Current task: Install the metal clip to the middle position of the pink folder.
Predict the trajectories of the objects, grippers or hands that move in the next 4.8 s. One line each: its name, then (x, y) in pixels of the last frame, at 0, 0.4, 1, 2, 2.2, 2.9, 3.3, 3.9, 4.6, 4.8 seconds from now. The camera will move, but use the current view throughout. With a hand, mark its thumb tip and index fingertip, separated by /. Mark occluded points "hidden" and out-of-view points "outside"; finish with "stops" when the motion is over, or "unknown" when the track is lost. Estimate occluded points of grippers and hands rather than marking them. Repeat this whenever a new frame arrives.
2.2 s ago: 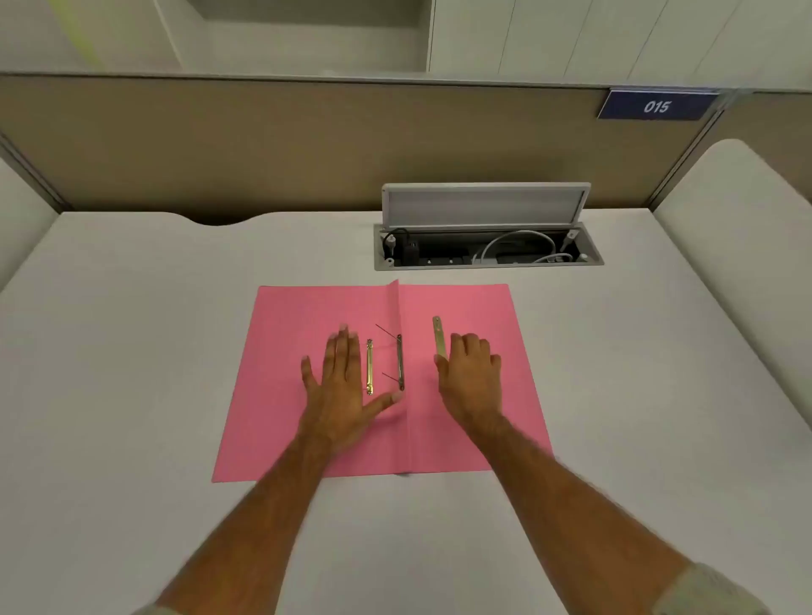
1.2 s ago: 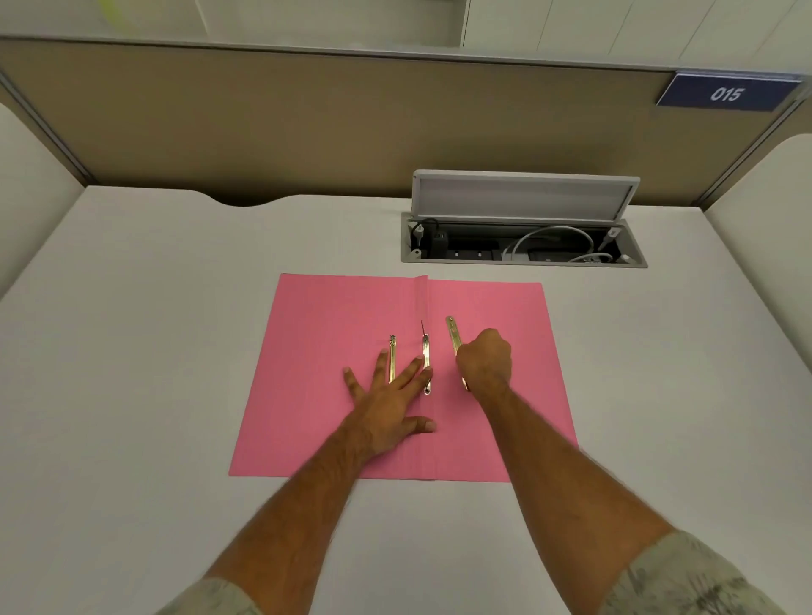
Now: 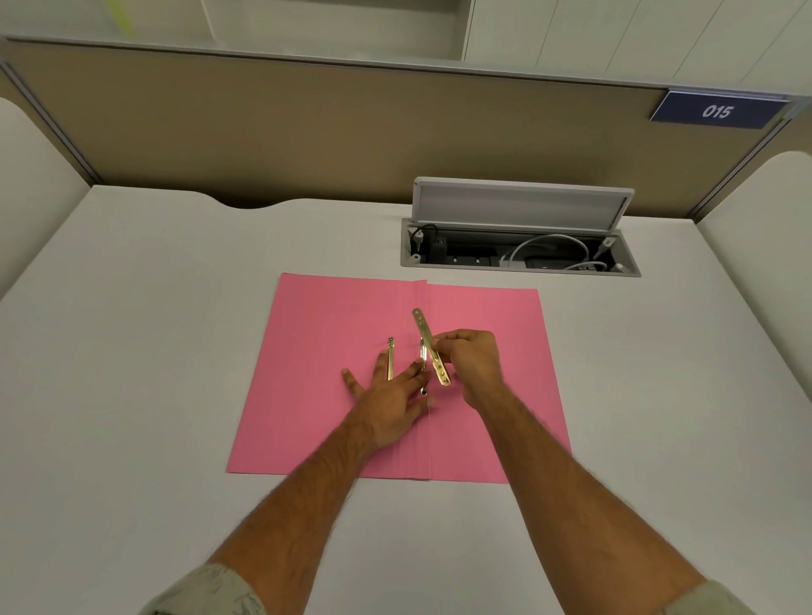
flat gold metal clip bar: (431, 347) (427, 351) (415, 356) (425, 367) stops
left hand: (431, 397)/(429, 366) (427, 385)/(433, 362) (424, 380)/(434, 377) (433, 406)/(415, 355) (432, 411)/(419, 354) (430, 412)/(426, 360) (428, 414)/(427, 365) (428, 413)/(427, 363) (433, 412)/(426, 361) (422, 413)/(426, 363)
right hand: (436, 348)/(433, 345) (431, 352)/(425, 350) (418, 357)/(418, 355) (430, 363)/(430, 362) (434, 352)/(429, 346) (433, 336)/(428, 339) (423, 334)/(423, 331) (427, 315)/(434, 326) (430, 395)/(424, 389) (434, 396)/(427, 389)

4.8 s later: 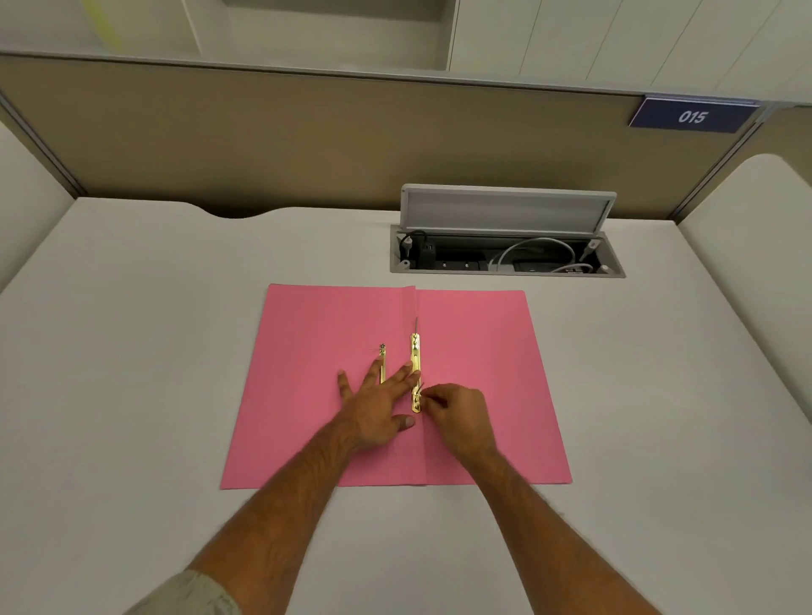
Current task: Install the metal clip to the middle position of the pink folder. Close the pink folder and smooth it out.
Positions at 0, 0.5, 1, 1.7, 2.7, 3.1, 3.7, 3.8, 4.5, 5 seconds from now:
pink folder: (397, 383) (397, 383) (397, 383) (397, 383) (397, 383) (397, 383) (397, 383) (397, 383) (404, 381) (443, 381)
left hand: (415, 418)/(417, 368) (411, 419)/(417, 368) (406, 417)/(417, 369) (411, 421)/(416, 366) (311, 409)/(249, 388) (308, 420)/(242, 406) (310, 417)/(246, 407) (307, 413)/(244, 408) (265, 334)/(254, 358) (390, 290)/(384, 318)
right hand: (426, 401)/(419, 394) (427, 404)/(426, 410) (412, 406)/(413, 400) (437, 407)/(437, 394) (472, 402)/(494, 381) (414, 446)/(415, 384) (411, 440)/(416, 386) (409, 439)/(417, 386) (408, 435)/(417, 389) (471, 326)/(468, 313)

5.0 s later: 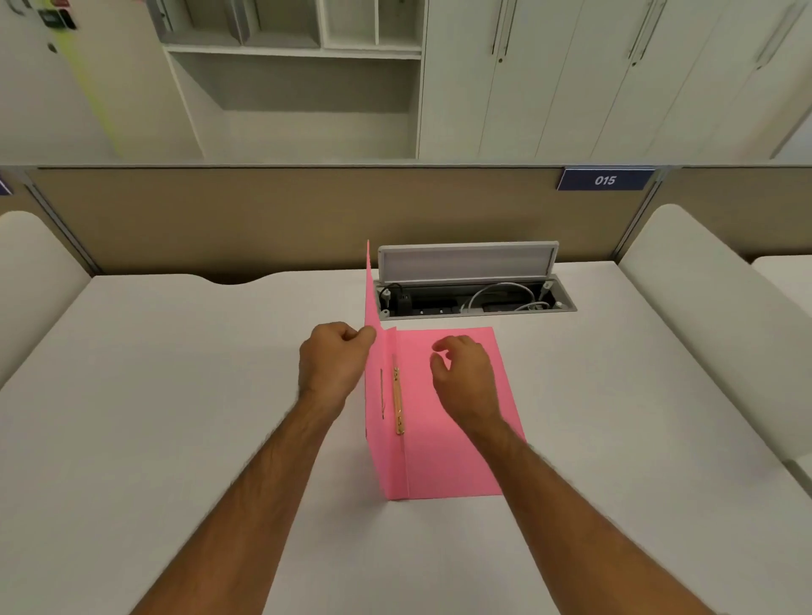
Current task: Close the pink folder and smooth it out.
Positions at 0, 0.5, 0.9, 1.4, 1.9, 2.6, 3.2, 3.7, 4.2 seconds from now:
pink folder: (419, 403) (454, 399) (454, 396) (449, 403) (452, 410) (370, 347) (315, 323) (313, 316) (317, 322)
left hand: (367, 327)/(364, 351) (457, 322)/(447, 351) (441, 392)/(408, 388) (424, 427)/(387, 408) (416, 426)/(399, 420) (312, 370)/(308, 364) (264, 354)/(254, 336) (268, 341)/(260, 327) (276, 348)/(260, 328)
right hand: (437, 354)/(435, 344) (466, 320)/(460, 324) (488, 359)/(490, 346) (480, 414)/(506, 392) (478, 423)/(509, 404) (431, 372)/(439, 339) (375, 341)/(379, 310) (362, 336)/(366, 310) (357, 338)/(369, 322)

